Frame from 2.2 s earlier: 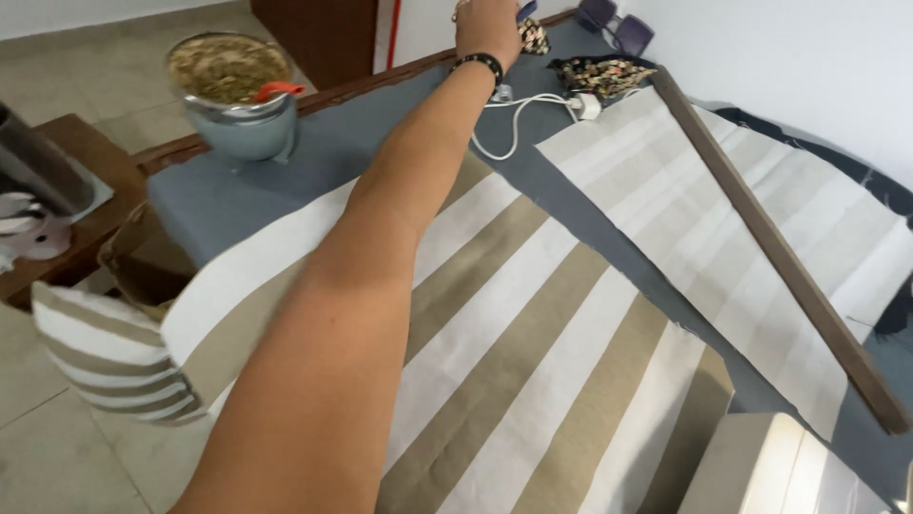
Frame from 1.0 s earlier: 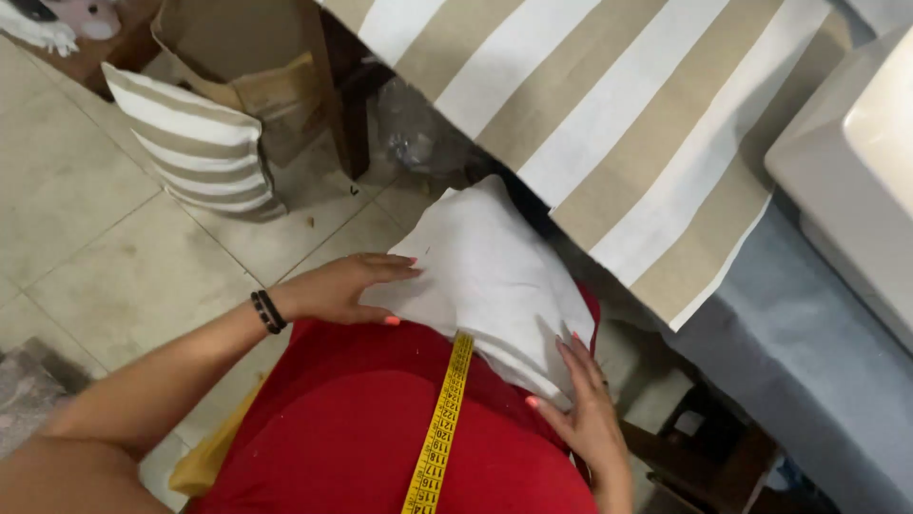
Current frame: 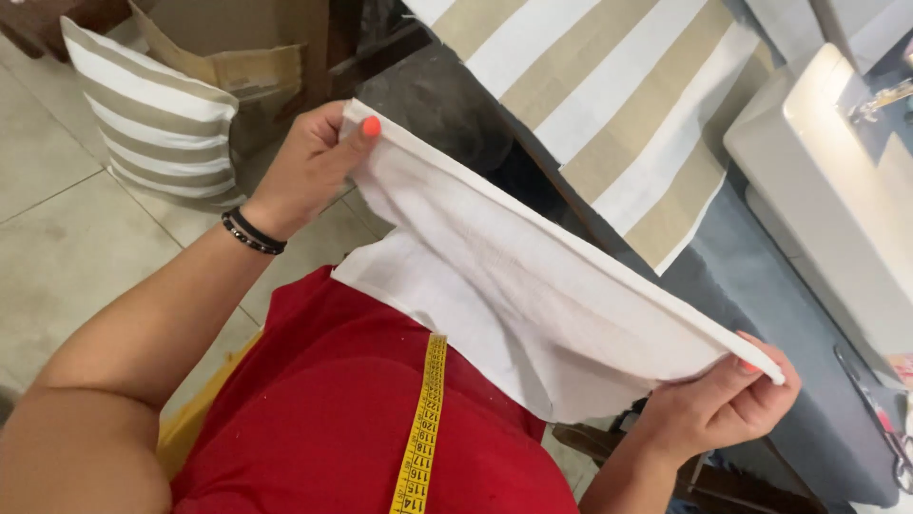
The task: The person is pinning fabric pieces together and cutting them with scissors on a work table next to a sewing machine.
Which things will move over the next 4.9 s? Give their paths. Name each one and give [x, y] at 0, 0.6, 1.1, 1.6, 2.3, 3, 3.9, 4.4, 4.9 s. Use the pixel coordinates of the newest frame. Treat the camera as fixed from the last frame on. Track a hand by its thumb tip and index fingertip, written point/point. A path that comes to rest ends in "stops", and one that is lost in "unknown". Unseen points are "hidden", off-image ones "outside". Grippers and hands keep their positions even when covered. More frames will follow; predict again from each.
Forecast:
white hemmed fabric piece: [528, 293] [582, 266] [571, 276] [479, 302] [462, 172] outside outside outside [769, 13]
left hand: [377, 130]/[376, 155] [414, 74]/[410, 103] [423, 19]/[376, 83] [516, 136]/[535, 131] outside outside unknown
right hand: [753, 358]/[741, 350] [852, 381]/[848, 317] [790, 342]/[876, 323] [625, 424]/[713, 335] [884, 210]/[849, 198] outside [701, 90]/[644, 124] unknown

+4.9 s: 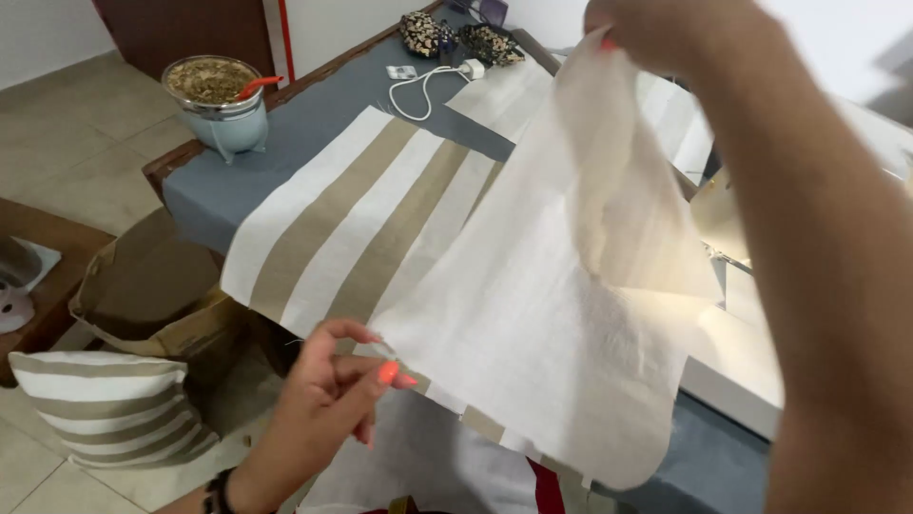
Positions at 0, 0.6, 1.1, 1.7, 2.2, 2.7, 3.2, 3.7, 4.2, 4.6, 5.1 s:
white hemmed fabric piece: [564, 300] [518, 273] [470, 276] [476, 288] [472, 298] [445, 279] [451, 278] [453, 295] [478, 281] [487, 279] [472, 291]
beige and white striped fabric piece: [364, 221] [340, 219] [295, 226] [384, 169] stops
left hand: [378, 366]/[362, 342] [313, 304]/[370, 282] [260, 279]/[305, 255] [431, 231]/[417, 184] [412, 195]/[409, 193] [389, 216]/[402, 202] [379, 223]/[400, 197] [467, 234]/[474, 189] [541, 205]/[549, 182] [588, 222]/[566, 199] [548, 197]/[568, 210]

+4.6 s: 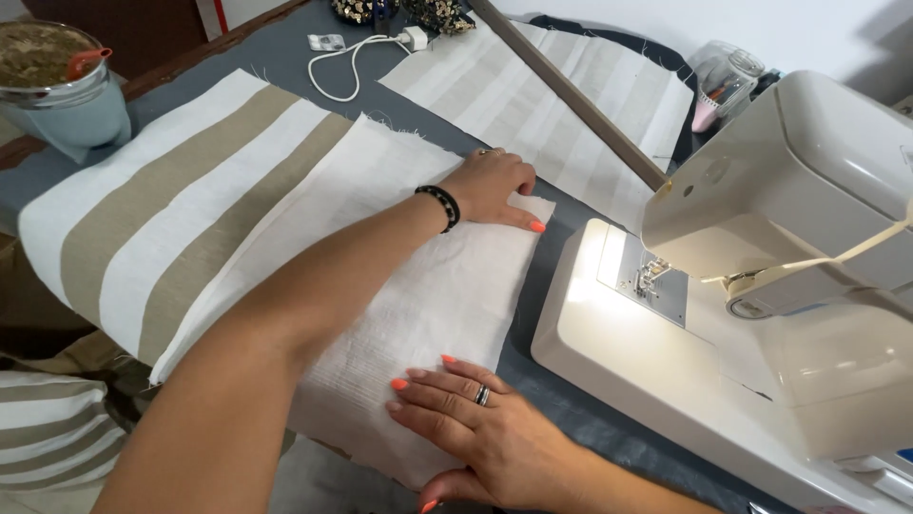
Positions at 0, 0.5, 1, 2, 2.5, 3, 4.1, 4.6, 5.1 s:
white hemmed fabric piece: [414, 300] [404, 308] [423, 319] [388, 299] [389, 298] [384, 300] [391, 290] stops
left hand: [539, 223]/[517, 196] [488, 198]/[510, 214] [508, 185]/[519, 179] [364, 166]/[347, 151] [311, 220]/[276, 231] [296, 226]/[269, 237] [475, 426]/[472, 464] outside/[506, 460] [491, 474]/[490, 466]
right hand: [423, 497]/[394, 406] [535, 220]/[533, 194] [557, 188]/[557, 202] [563, 211]/[554, 211] [567, 208]/[562, 210] [566, 216]/[557, 216] [582, 219]/[552, 225] [567, 223]/[554, 225] [573, 218]/[551, 222]

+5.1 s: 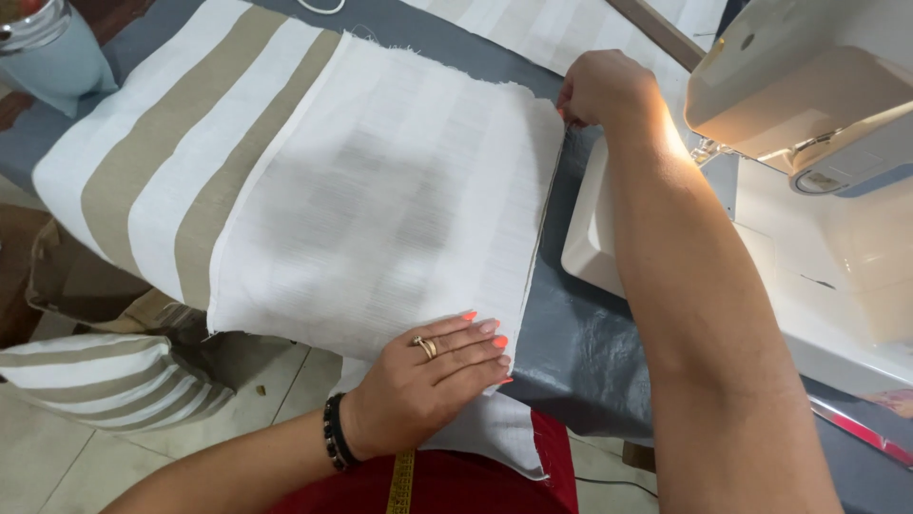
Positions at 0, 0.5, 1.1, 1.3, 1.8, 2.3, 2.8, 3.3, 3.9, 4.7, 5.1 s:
white hemmed fabric piece: [392, 207] [397, 204] [414, 220] [407, 222] [416, 222] [429, 228] [445, 222] [456, 204] [460, 216] [389, 158] [399, 179]
beige and white striped fabric piece: [185, 143] [185, 143] [163, 112] [152, 121] [156, 122] [160, 135] [141, 142] [158, 141] [166, 150] [101, 170] [134, 183]
left hand: [508, 375]/[506, 367] [493, 368]/[500, 362] [367, 51]/[345, 41] [357, 51]/[342, 21] [360, 60]/[345, 38] [362, 46]/[342, 49] [352, 35]/[331, 48] [356, 43]/[339, 33] [308, 173]/[314, 115] [278, 264]/[304, 222] [221, 244]/[273, 232]
right hand: [586, 110]/[563, 120] [587, 117]/[561, 124] [578, 102]/[576, 128] [548, 108]/[575, 132] [566, 127]/[569, 116] [577, 112]/[584, 119] [561, 114]/[582, 133] [564, 113]/[585, 129] [580, 94]/[607, 95] [441, 330]/[423, 267] [515, 350]/[495, 312]

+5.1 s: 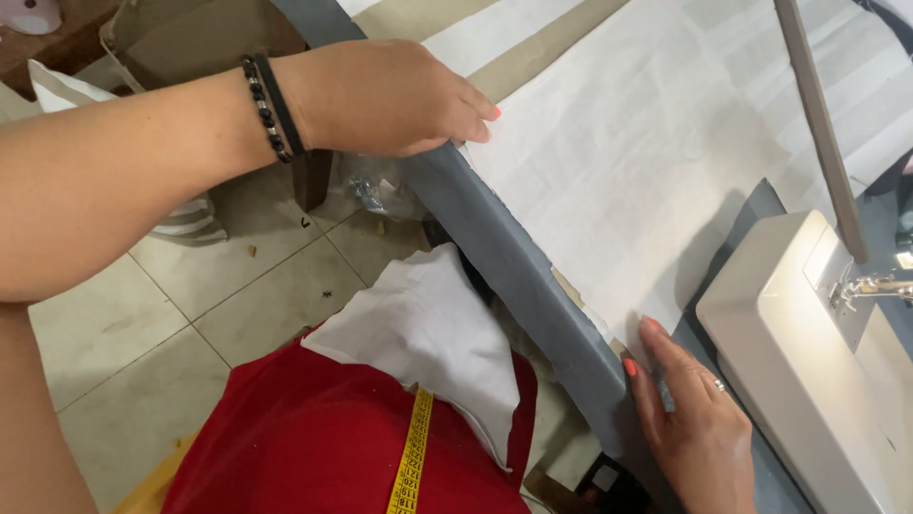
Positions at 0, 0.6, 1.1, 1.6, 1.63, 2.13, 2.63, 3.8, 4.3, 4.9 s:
white hemmed fabric piece: [628, 164] [624, 189] [611, 214] [635, 190] [638, 193] [625, 187] [594, 218] [641, 251] [588, 223] [584, 225]
beige and white striped fabric piece: [492, 36] [499, 64] [505, 94] [525, 39] [527, 31] [582, 15] [641, 21] [710, 148] [635, 103] [584, 76]
large metal scissors: outside outside outside outside outside outside outside outside outside [645, 486]
left hand: [433, 124]/[479, 141] [435, 135]/[484, 142] [403, 119]/[469, 115] [393, 57]/[482, 65] [391, 56]/[482, 59] [430, 15]/[495, 20] outside [464, 352]/[471, 302] [467, 349]/[475, 344] [464, 349]/[461, 327]
right hand: [638, 367]/[646, 326] [638, 375]/[640, 358] [695, 408]/[703, 395] [712, 390]/[674, 342] [712, 384]/[673, 342] [656, 383]/[637, 357] [514, 419]/[515, 391] unknown

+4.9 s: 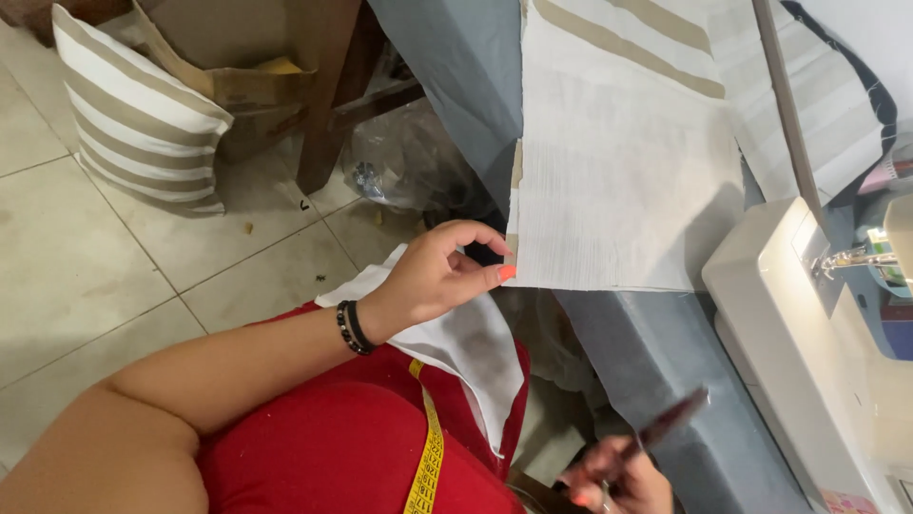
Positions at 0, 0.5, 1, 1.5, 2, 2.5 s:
beige and white striped fabric piece: [635, 36] [629, 28] [635, 32] [632, 28] [653, 44] [643, 38]
large metal scissors: [642, 440] [613, 322] [628, 313] [627, 305] [624, 301] [634, 306]
left hand: [510, 273]/[505, 256] [517, 257]/[518, 244] [517, 265]/[517, 260] [512, 265]/[509, 268] [506, 269]/[497, 271] [500, 273]/[491, 272]
right hand: [605, 456]/[610, 452] [530, 306]/[554, 315] [549, 283]/[566, 298] [545, 281]/[561, 297] [546, 281]/[563, 299] [553, 283]/[568, 302]

